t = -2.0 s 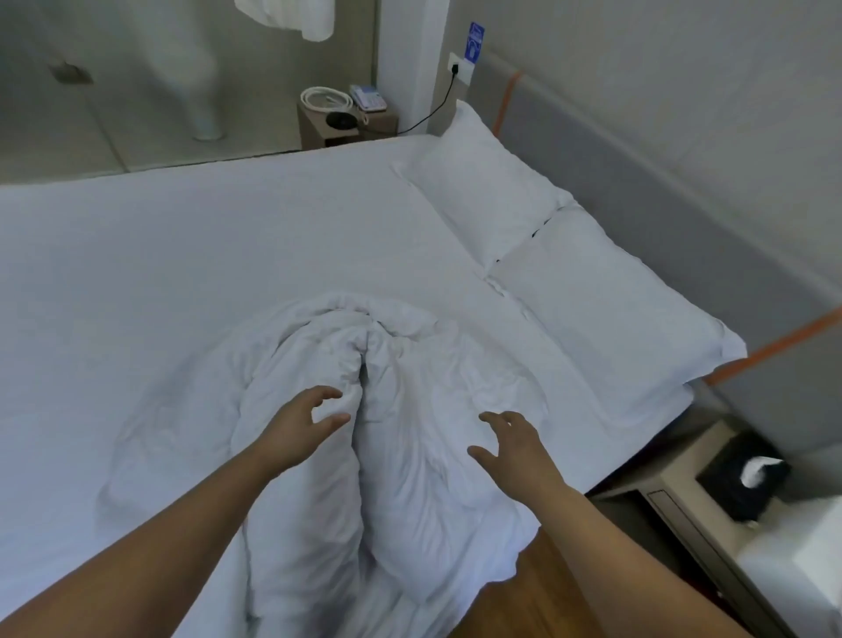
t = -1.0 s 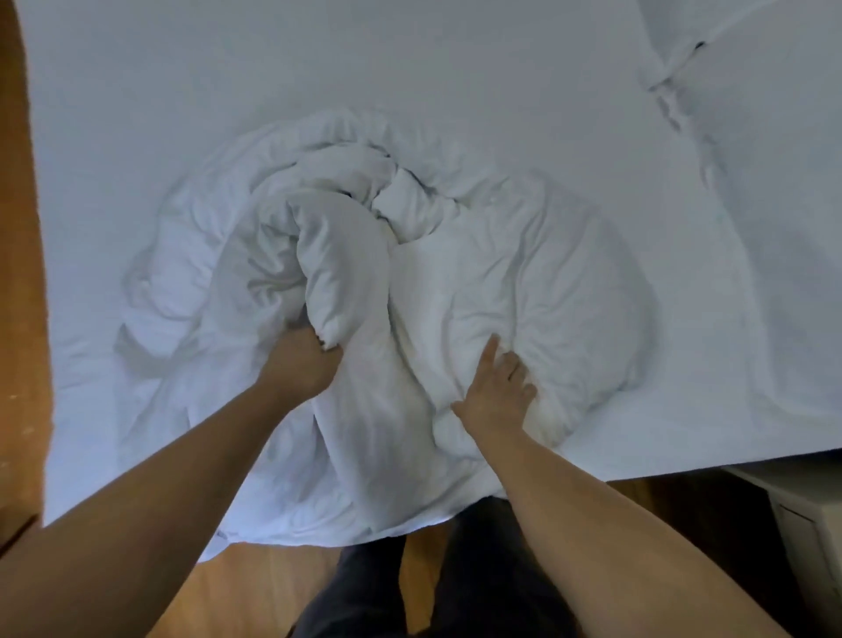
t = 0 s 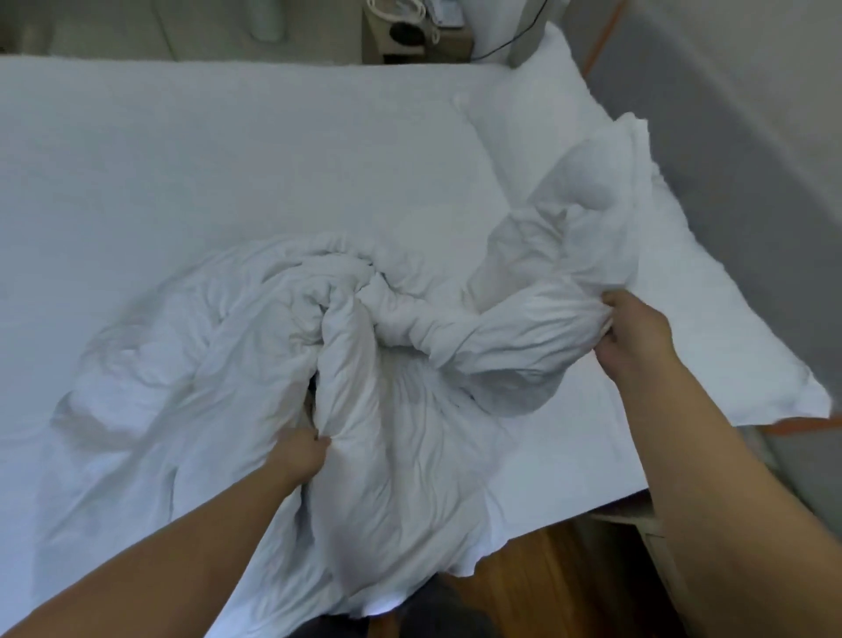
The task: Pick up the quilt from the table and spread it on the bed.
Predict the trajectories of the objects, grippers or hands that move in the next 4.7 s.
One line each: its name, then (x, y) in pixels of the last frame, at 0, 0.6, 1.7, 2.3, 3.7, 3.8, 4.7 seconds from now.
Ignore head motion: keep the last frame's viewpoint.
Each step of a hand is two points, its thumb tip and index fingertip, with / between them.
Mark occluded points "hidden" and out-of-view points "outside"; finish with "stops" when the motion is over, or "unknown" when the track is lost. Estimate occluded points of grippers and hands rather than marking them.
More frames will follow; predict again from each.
white quilt: (349, 381) (324, 412) (343, 373) (327, 407) (279, 368) (227, 356) (268, 405)
left hand: (331, 435)/(318, 445) (370, 426)/(328, 404) (295, 403)/(246, 363) (256, 462)/(265, 465) (162, 383)/(183, 376) (22, 345)/(48, 337) (221, 414)/(218, 415)
right hand: (593, 311)/(587, 301) (452, 399)/(456, 394) (542, 201)/(529, 191) (345, 433)/(376, 425) (339, 195)/(325, 192) (326, 195)/(311, 192) (433, 352)/(464, 306)

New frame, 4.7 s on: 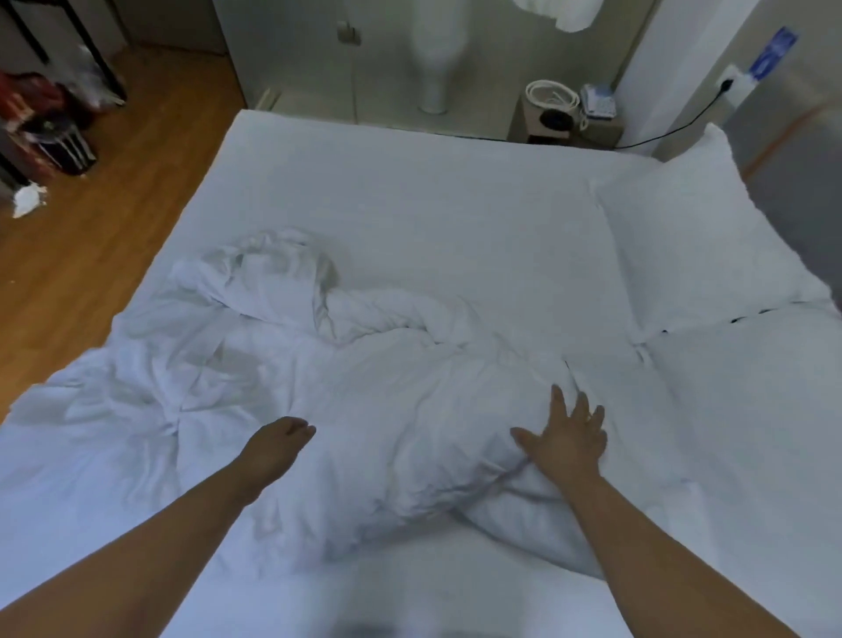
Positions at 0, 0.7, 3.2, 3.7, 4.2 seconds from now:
white quilt: (335, 421) (335, 421) (546, 413) (428, 432) (485, 426)
left hand: (312, 425)/(308, 425) (480, 497)/(465, 473) (681, 196)/(685, 171) (594, 483)/(609, 442) (482, 287)/(478, 291)
right hand: (514, 429)/(558, 391) (520, 504)/(517, 489) (550, 401)/(552, 341) unknown

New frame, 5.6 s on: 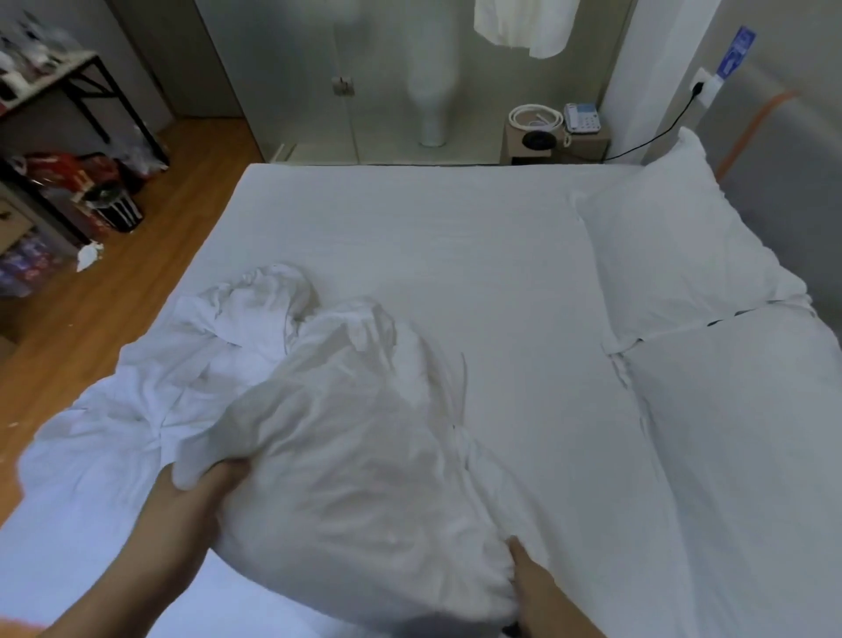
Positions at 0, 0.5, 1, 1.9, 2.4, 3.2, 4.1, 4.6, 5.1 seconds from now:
white quilt: (296, 447) (224, 447) (76, 447) (256, 477) (268, 449) (300, 420) (339, 424) (354, 420) (391, 395)

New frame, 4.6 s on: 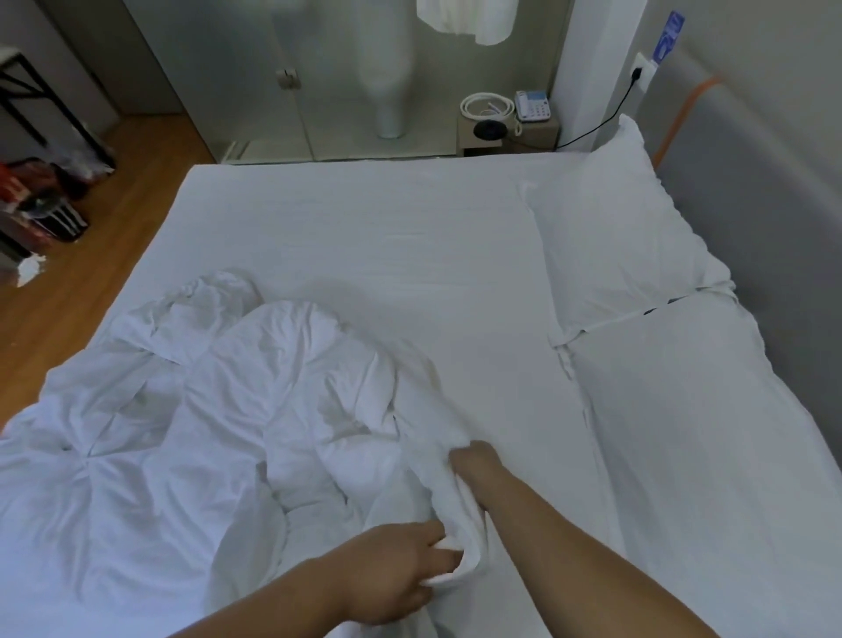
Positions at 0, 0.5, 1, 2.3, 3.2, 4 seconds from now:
white quilt: (250, 447) (266, 426) (273, 435) (368, 402) (432, 430) (419, 462)
left hand: (437, 573)/(450, 564) (450, 455)/(465, 434) (432, 383)/(441, 382) (497, 335)/(500, 344) (446, 449)/(437, 436) (369, 540)/(367, 538)
right hand: (449, 464)/(450, 467) (576, 258)/(565, 257) (433, 552)/(448, 494) (565, 344)/(571, 340) (626, 515)/(634, 489) outside/(619, 637)

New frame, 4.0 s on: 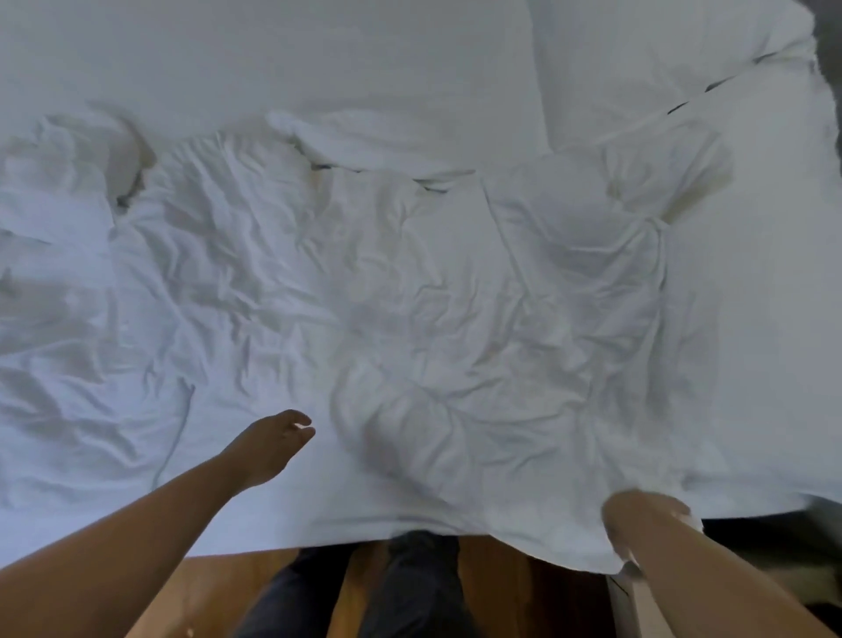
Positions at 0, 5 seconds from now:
right hand: (595, 514)/(596, 483) outside

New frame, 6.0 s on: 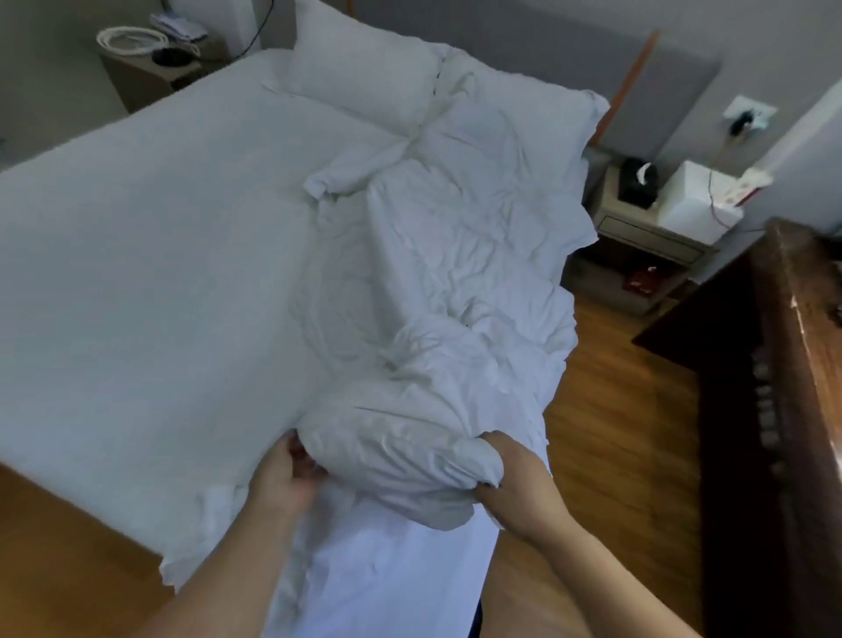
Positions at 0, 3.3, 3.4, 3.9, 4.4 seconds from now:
white quilt: (441, 322) (204, 244) (150, 218) (132, 226) (60, 209)
left hand: (312, 426)/(310, 426) outside outside outside outside
right hand: (471, 473)/(462, 449) (40, 265)/(63, 258) (0, 225)/(16, 217) outside/(2, 218) outside

